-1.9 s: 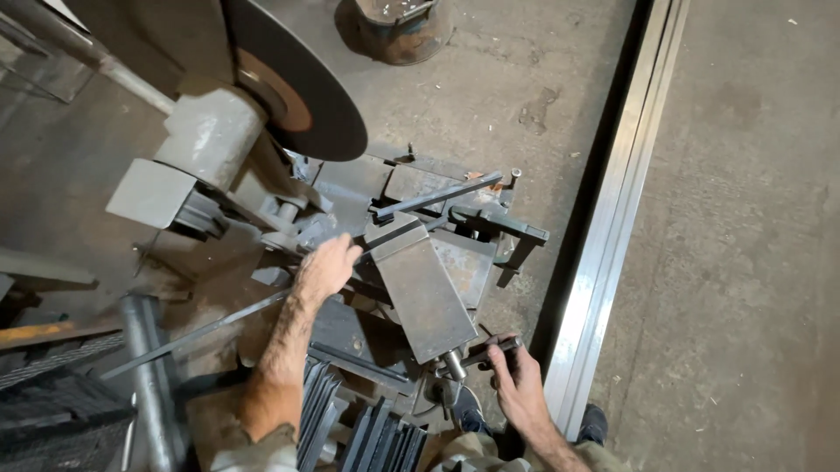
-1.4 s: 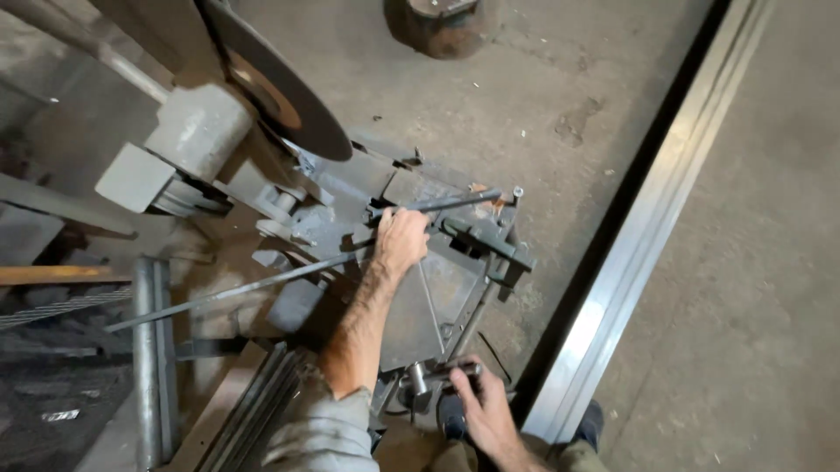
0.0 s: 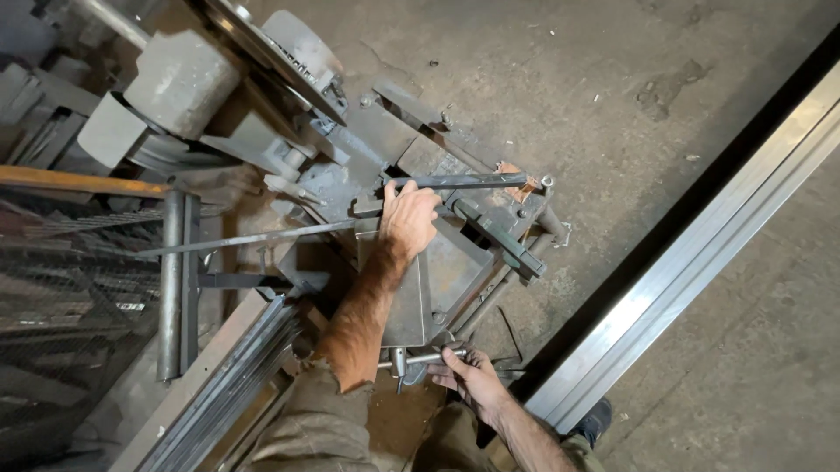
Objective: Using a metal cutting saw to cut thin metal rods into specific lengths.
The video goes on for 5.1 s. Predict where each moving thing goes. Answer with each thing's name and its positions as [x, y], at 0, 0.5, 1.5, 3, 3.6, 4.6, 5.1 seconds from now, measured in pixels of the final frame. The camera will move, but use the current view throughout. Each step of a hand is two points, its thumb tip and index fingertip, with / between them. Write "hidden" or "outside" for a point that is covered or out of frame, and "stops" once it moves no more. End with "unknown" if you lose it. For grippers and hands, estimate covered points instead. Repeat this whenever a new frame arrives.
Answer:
long thin metal rod: [295, 232] [299, 234] [294, 233] [308, 224] [325, 215] stops
steel vise handle: [419, 359] [415, 364] [411, 361] [416, 359] [412, 357] [402, 362] [405, 368]
left hand: [431, 216]/[438, 207] [431, 218]/[439, 207] [437, 213]/[406, 188] [435, 207]/[361, 159] stops
right hand: [448, 349]/[442, 354] [430, 350]/[427, 361] [421, 358]/[440, 359] [419, 357]/[438, 347] [420, 357]/[440, 348] [411, 367]/[442, 366] [392, 372]/[412, 370]

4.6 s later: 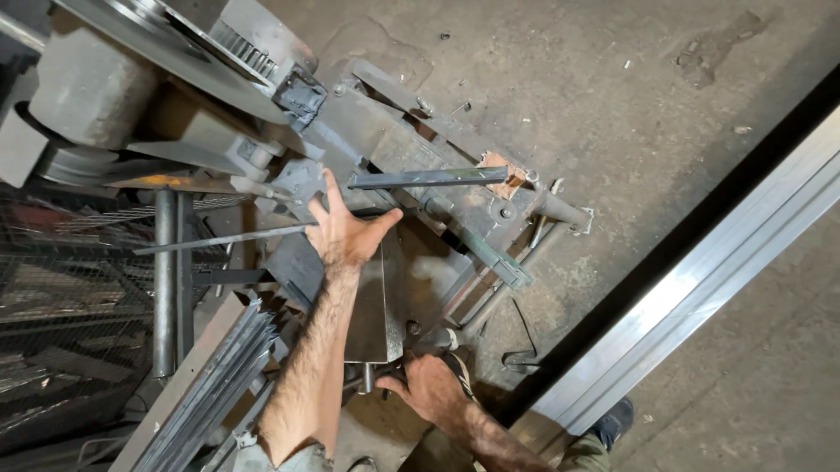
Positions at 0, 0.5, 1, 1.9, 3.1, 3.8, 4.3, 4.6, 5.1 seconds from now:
left hand: [399, 217]/[318, 169] [403, 217]/[322, 171] [403, 221]/[327, 175] [401, 223]/[326, 177] [395, 226]/[322, 180] [390, 231]/[316, 183] [388, 231]/[313, 182] [386, 231]/[311, 185] [383, 233]/[308, 189]
right hand: [379, 383]/[415, 380] [357, 388]/[381, 385] [397, 364]/[372, 373] [388, 362]/[356, 388] [366, 375]/[371, 363] [375, 368]/[373, 379] [389, 369]/[395, 362] [393, 348]/[414, 319] [389, 338]/[396, 318]

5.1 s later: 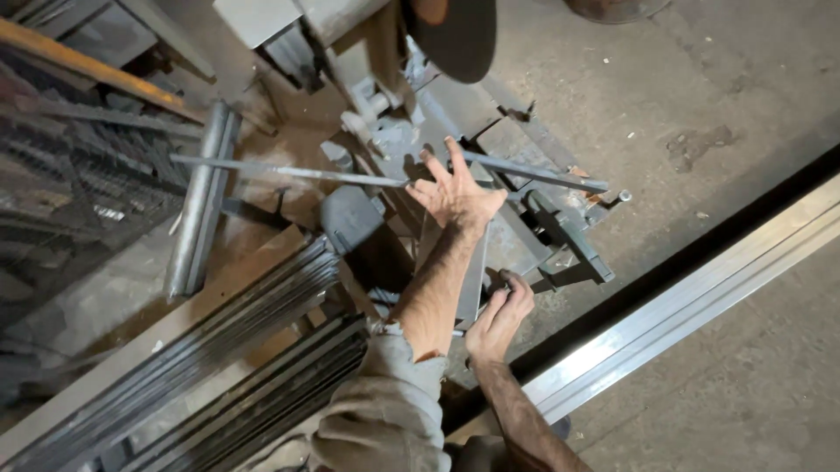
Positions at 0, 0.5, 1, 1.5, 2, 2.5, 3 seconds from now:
steel vise handle: [457, 333] [460, 343] [459, 330] [444, 322] [441, 320] [445, 318] [451, 330]
left hand: [503, 197]/[445, 136] [504, 197]/[447, 136] [502, 195]/[445, 132] [406, 253]/[400, 240] [380, 276]/[402, 310] [403, 275]/[422, 299] [429, 328]/[429, 320]
right hand: [497, 292]/[504, 275] [507, 294]/[520, 270] [471, 323]/[491, 297] [476, 326]/[485, 329] [472, 322]/[475, 345] [505, 293]/[505, 293] [512, 309]/[488, 304]

